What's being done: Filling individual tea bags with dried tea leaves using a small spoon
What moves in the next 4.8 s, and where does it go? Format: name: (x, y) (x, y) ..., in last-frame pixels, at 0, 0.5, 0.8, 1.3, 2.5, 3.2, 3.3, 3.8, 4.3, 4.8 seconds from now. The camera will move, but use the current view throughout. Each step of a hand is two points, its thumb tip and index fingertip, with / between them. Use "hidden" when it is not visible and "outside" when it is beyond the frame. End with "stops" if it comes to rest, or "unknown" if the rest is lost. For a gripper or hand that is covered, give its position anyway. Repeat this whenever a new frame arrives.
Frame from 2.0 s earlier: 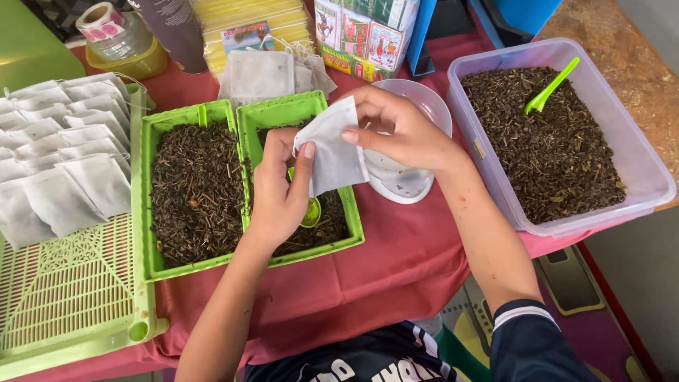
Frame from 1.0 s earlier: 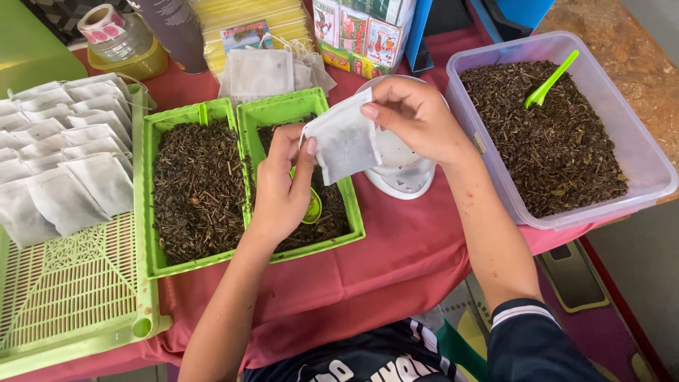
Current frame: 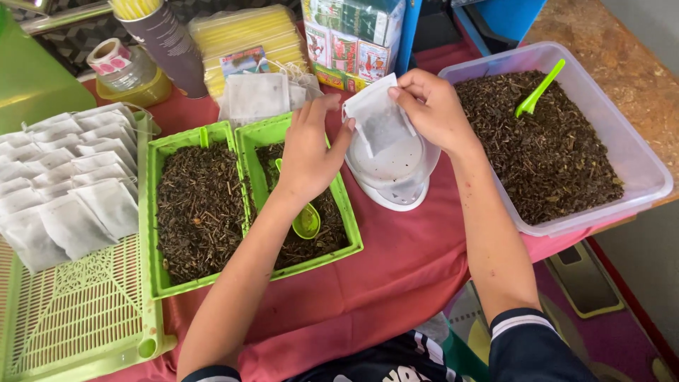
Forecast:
left hand: (350, 124)/(341, 100) (355, 113)/(348, 106) (350, 106)/(345, 99) (326, 120)/(329, 111) (299, 124)/(305, 119) stops
right hand: (393, 90)/(398, 100) (400, 92)/(402, 93) (405, 87)/(402, 85) (411, 74)/(407, 83) (430, 66)/(422, 73) (429, 64)/(421, 73) (429, 64)/(421, 73) (428, 64)/(422, 73) (428, 65)/(423, 74) (424, 68)/(418, 76)

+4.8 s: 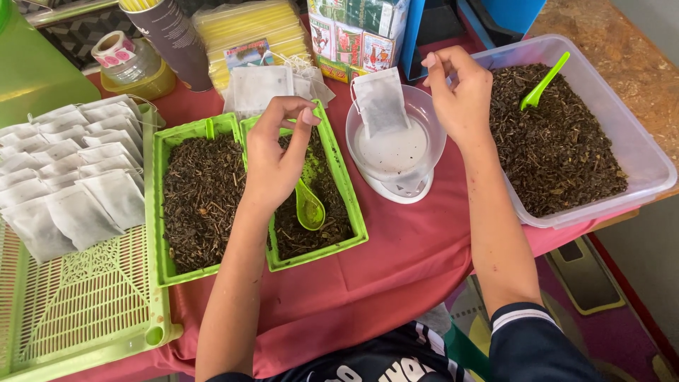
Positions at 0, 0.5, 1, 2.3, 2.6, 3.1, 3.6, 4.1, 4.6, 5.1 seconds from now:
white drawstring tea bag: (380, 102) (380, 102) (380, 102) (380, 102) (380, 102) (380, 101) (377, 95) (323, 81) (240, 86) (252, 109)
left hand: (308, 111)/(313, 109) (311, 114)/(315, 112) (295, 133)/(278, 133) (306, 131)/(290, 132) (351, 113)/(345, 106) (356, 80)/(351, 82) (358, 66)/(358, 71) (334, 109)/(332, 101) (234, 119)/(252, 118) (257, 141)/(253, 161)
right hand: (431, 59)/(425, 66) (432, 58)/(426, 67) (432, 58)/(427, 67) (410, 92)/(409, 72) (408, 89)/(406, 79) (416, 79)/(415, 71) (400, 80)/(408, 89) (365, 110)/(361, 88) (273, 121)/(268, 119) (281, 134)/(272, 131)

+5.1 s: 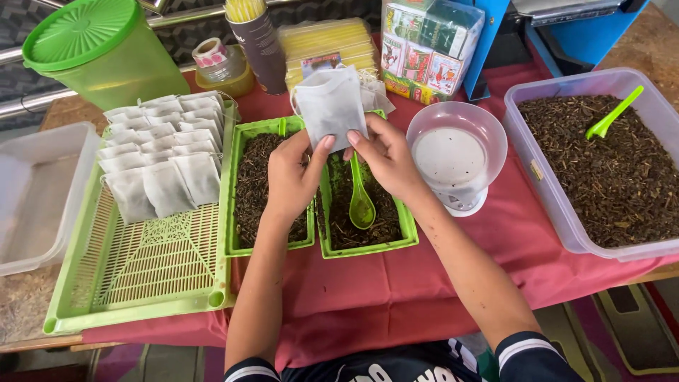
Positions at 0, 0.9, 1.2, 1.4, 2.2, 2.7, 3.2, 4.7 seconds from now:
white drawstring tea bag: (331, 109) (329, 120) (332, 126) (336, 130) (336, 134) stops
left hand: (331, 137)/(323, 156) (329, 144)/(328, 160) (330, 146)/(321, 157) (331, 144)/(318, 155) (328, 140)/(319, 148) (328, 140)/(315, 143) (328, 139)/(311, 152) (327, 138)/(310, 154)
right hand: (352, 134)/(343, 131) (347, 135)/(339, 148) (343, 138)/(335, 141) (343, 144)/(337, 129) (345, 143)/(341, 137) (346, 138)/(347, 144) (346, 137)/(345, 135) (346, 133)/(346, 136)

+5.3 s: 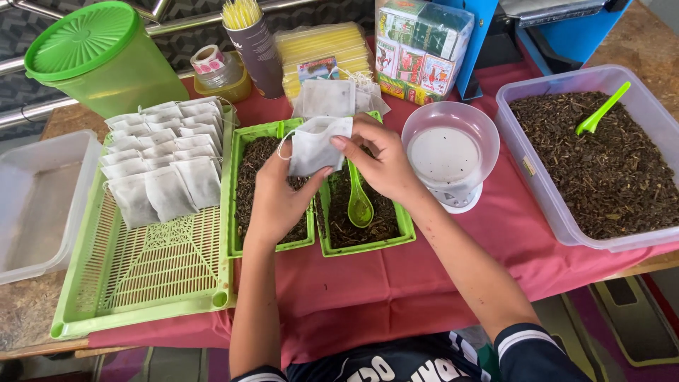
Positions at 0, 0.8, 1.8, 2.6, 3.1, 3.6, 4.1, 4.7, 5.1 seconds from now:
white drawstring tea bag: (318, 146) (180, 186) (191, 189) stops
white drawstring tea bag: (328, 99) (328, 99) (328, 99) (324, 86) (350, 90) (356, 110) (349, 111) (346, 118) (350, 120)
left hand: (328, 170)/(308, 150) (197, 204)/(177, 204) (203, 172)/(172, 172) (298, 99)/(297, 102) (338, 113)/(336, 92) (357, 131)/(357, 118) (361, 134)/(352, 120) (348, 139)/(348, 136) (351, 143)/(353, 139)
right hand: (334, 140)/(332, 143) (191, 167)/(190, 166) (254, 147)/(266, 142) (353, 140)/(349, 138) (365, 123)/(375, 84) (375, 127)/(361, 101) (366, 138)/(358, 111) (359, 132)/(354, 126) (359, 132)/(360, 130)

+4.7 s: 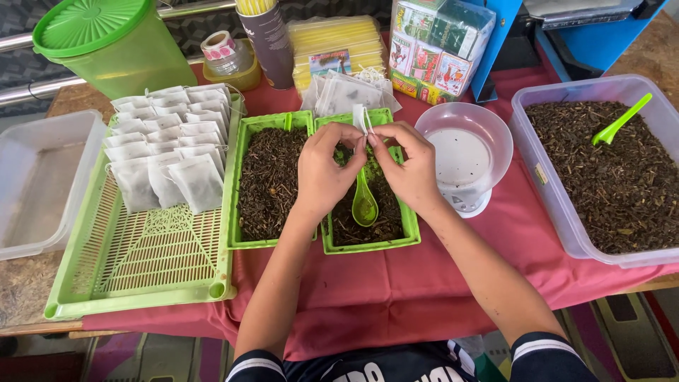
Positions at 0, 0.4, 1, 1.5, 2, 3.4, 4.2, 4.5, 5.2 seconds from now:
white drawstring tea bag: (361, 121) (364, 123) (362, 135) (368, 127) (357, 131) (379, 145) (320, 123) stops
small green plastic spoon: (363, 194) (363, 194) (363, 194) (363, 194) (363, 194) (363, 194) (363, 194) (354, 194) (353, 206)
left hand: (361, 142)/(361, 139) (363, 146)/(366, 142) (353, 141)/(351, 139) (358, 142)/(350, 131) (340, 148)/(337, 127) (364, 153)/(371, 142) (312, 122)/(317, 117) stops
right hand: (372, 135)/(367, 129) (372, 136)/(373, 134) (373, 140)/(372, 140) (377, 139)/(378, 138) (358, 162)/(357, 162) (396, 133)/(396, 131) (356, 169)/(359, 126) (348, 181)/(344, 146) (342, 207)/(340, 186)

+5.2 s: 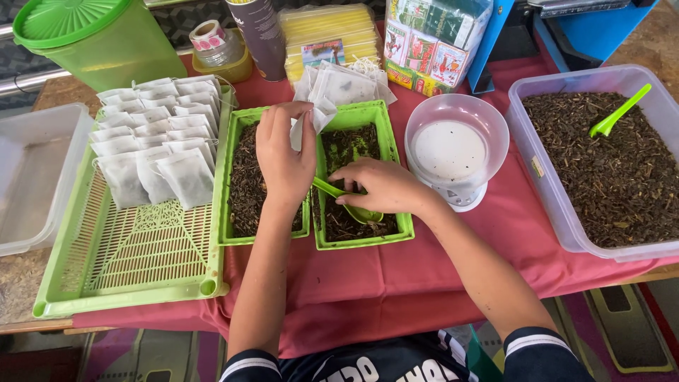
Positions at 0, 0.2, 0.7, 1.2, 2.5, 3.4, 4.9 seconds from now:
white drawstring tea bag: (314, 119) (314, 120) (296, 119) (255, 109) (246, 141) (231, 143) (269, 135)
small green plastic spoon: (348, 201) (349, 202) (347, 195) (333, 221) (341, 185) (326, 198) (347, 137)
left hand: (306, 113)/(310, 111) (305, 114)/(310, 108) (283, 109)/(290, 100) (244, 109)/(250, 100) (231, 128)/(227, 124) (213, 130)/(210, 127) (263, 123)/(268, 118)
right hand: (338, 201)/(335, 180) (343, 203)/(341, 195) (349, 194)/(341, 185) (338, 219)/(334, 219) (348, 169)/(343, 176) (323, 196)/(325, 197) (357, 138)/(352, 126)

